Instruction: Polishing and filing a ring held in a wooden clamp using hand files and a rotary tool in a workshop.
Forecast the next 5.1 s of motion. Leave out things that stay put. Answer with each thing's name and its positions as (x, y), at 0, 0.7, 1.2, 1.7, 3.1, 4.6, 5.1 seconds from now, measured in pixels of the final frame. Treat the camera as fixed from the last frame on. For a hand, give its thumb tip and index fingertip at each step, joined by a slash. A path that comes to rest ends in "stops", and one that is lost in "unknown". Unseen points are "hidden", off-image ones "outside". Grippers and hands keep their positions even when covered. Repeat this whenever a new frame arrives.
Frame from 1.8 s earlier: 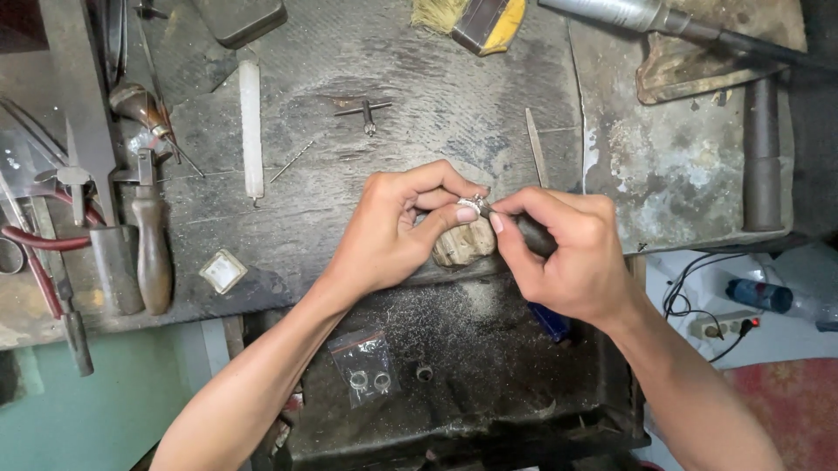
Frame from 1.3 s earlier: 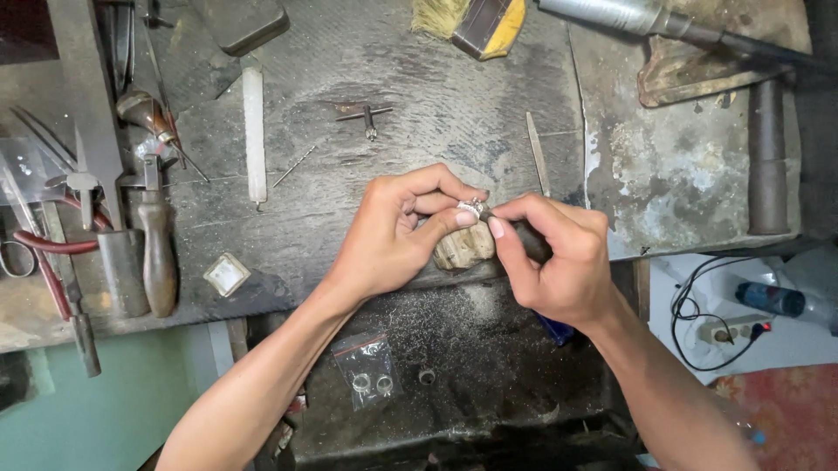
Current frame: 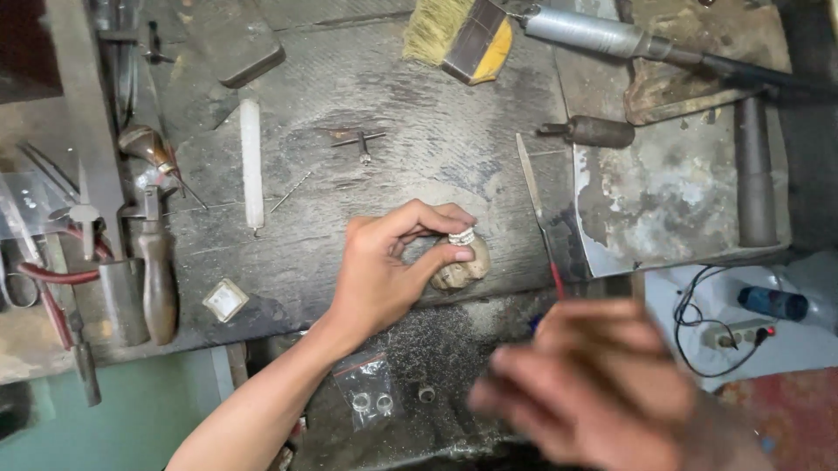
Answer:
left hand: (472, 254)/(460, 235) (465, 264)/(447, 220) (465, 273)/(451, 225) (466, 280)/(448, 230) (464, 270)/(454, 213) (467, 286)/(460, 236) (463, 275)/(459, 233)
right hand: (465, 401)/(504, 367) (458, 240)/(457, 229) (459, 249)/(455, 237) (455, 260)/(454, 240) (464, 260)/(462, 241) stops

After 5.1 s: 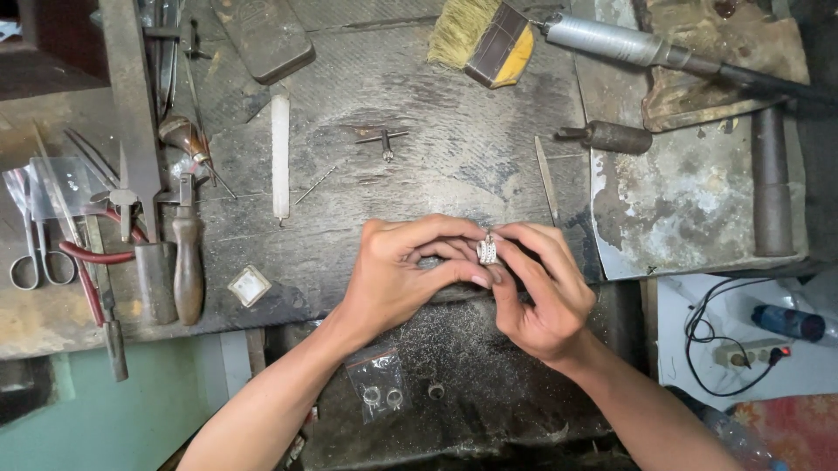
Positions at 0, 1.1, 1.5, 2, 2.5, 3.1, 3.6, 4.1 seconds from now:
silver ring: (487, 251) (483, 249) (477, 245) (458, 236) (413, 257) (414, 271) (400, 267) hidden
red-handled needle file: (547, 186) (547, 186) (547, 186) (547, 186) (547, 186) (567, 224) (563, 252) (557, 225)
left hand: (487, 278)/(485, 236) (482, 262)/(482, 214) (478, 251)/(482, 212) (460, 257)/(457, 248) (414, 278)/(415, 268) (412, 298)/(415, 280) (390, 282)/(402, 244) (404, 287)/(417, 273)
right hand: (486, 266)/(489, 248) (495, 264)/(494, 242) (505, 267)/(509, 243) (527, 277)/(539, 257) (724, 118)/(755, 68) (567, 301)/(577, 267) (586, 326)/(587, 273) (572, 277)/(575, 253)

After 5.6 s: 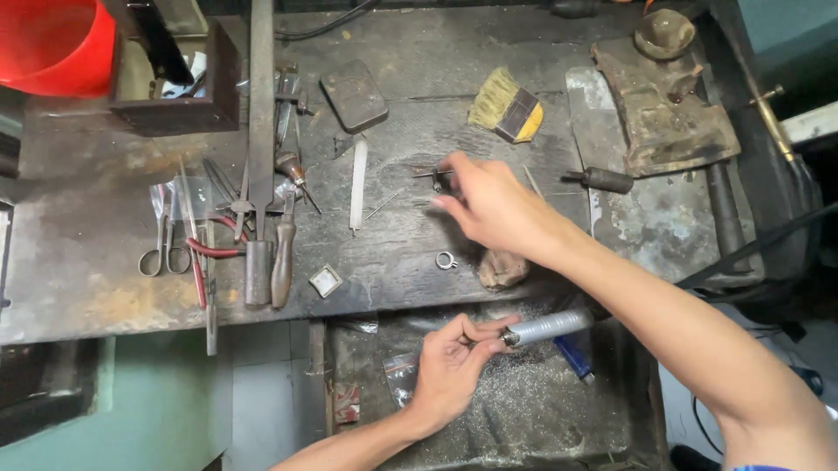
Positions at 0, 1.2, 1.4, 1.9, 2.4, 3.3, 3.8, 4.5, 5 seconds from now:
silver rotary tool handpiece: (547, 327) (545, 298) (543, 295) (542, 287) (500, 286) (525, 291) (568, 234) stops
T-shaped chuck key: (436, 177) (510, 314) (506, 311) (487, 296) (494, 282) hidden hidden hidden hidden
small hinged metal tin: (354, 97) (354, 97) (354, 97) (354, 97) (354, 97) (354, 97) (354, 97) (354, 97) (382, 107)
thin metal burr bit: hidden (480, 311) (473, 308) (463, 307) (458, 302) (446, 291) hidden hidden hidden
left hand: (504, 342)/(496, 347) (498, 317)/(491, 302) (485, 312)/(485, 301) (479, 311)/(474, 307) (472, 300)/(469, 301) (435, 296)/(433, 296) (391, 208)/(392, 202) (385, 161)/(384, 152) (380, 124)/(396, 109)
right hand: (434, 201)/(443, 171) (520, 324)/(520, 314) (512, 321)/(515, 314) (494, 314)/(490, 299) (531, 298)/(480, 282) (546, 303)/(522, 292) (571, 236)/(569, 222) (571, 235)/(571, 219) (579, 231)/(573, 217)

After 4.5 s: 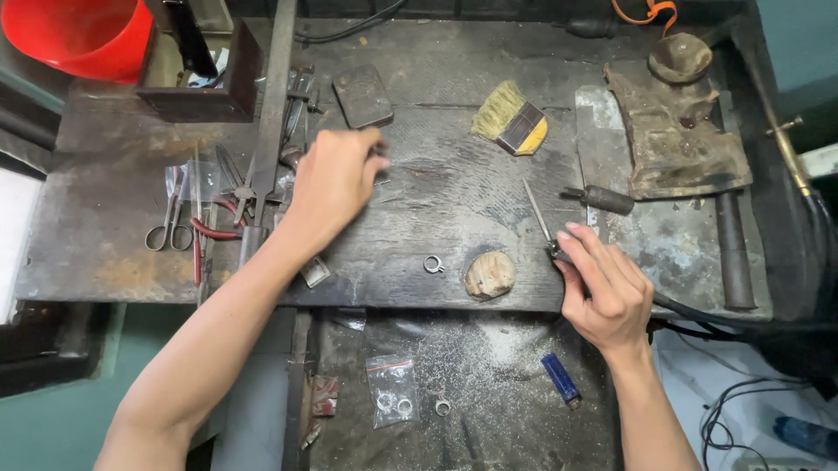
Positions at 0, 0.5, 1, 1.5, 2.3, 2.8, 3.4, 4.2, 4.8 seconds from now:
small hinged metal tin: (363, 97) (385, 113) (388, 121) stops
left hand: (381, 165)/(382, 156) (380, 130)/(398, 116) (414, 104)/(418, 80) (385, 99)/(383, 106) (352, 108)/(392, 103) (340, 113)/(384, 112) (347, 114)/(379, 112) (340, 112)/(382, 113) (392, 138)/(398, 106)

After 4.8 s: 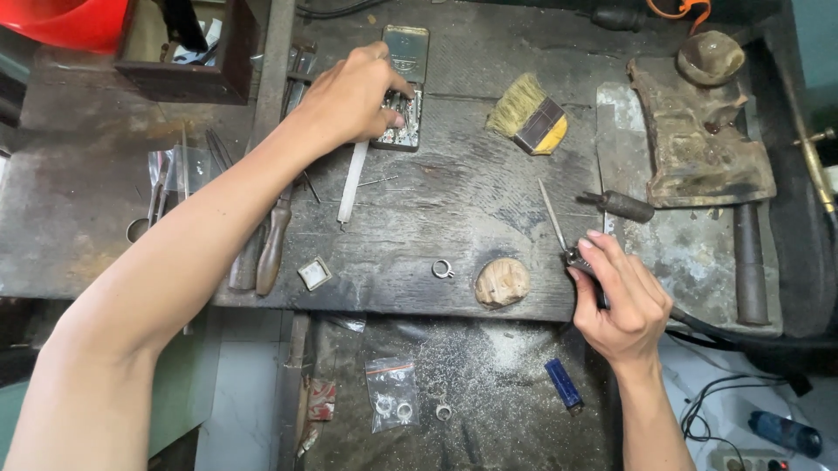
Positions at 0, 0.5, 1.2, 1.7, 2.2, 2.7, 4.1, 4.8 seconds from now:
left hand: (402, 129)/(409, 93) (398, 124)/(400, 113) (384, 118)/(384, 128) (381, 57)/(389, 58) (356, 43)/(387, 33) (372, 29)/(380, 24) (367, 33)/(383, 37) (394, 139)/(381, 148)

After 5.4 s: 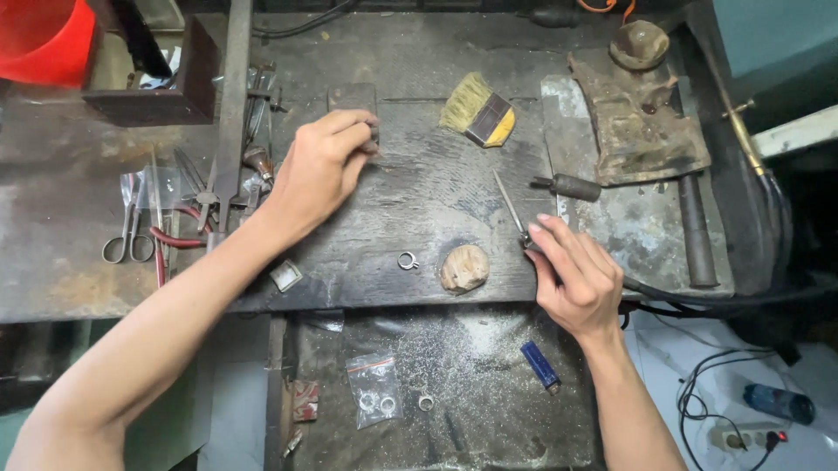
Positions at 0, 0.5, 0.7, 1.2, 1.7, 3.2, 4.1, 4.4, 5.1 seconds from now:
silver rotary tool handpiece: (532, 242) (515, 306) (507, 312) (489, 303) (486, 295) (477, 288) (480, 289) (478, 293) (479, 296)
T-shaped chuck key: hidden hidden hidden (491, 274) (476, 302) hidden (485, 300) (475, 293) (482, 297)
thin metal burr bit: hidden (470, 291) (461, 299) (453, 294) (449, 291) hidden hidden hidden hidden
left hand: (375, 147)/(368, 154) (451, 282)/(460, 272) (442, 289)/(436, 295) (436, 286)/(428, 294) (434, 283)/(423, 291) (451, 286)/(435, 293) (452, 285)/(435, 296) (472, 302)/(458, 303) (475, 310)/(472, 281)
right hand: (530, 243)/(529, 227) (501, 312)/(513, 280) (493, 318)/(507, 288) (471, 335)/(482, 294) (519, 279)/(483, 282) (494, 293)/(477, 269) (471, 347)/(478, 298) (513, 312)/(482, 296) (512, 318)/(492, 293)

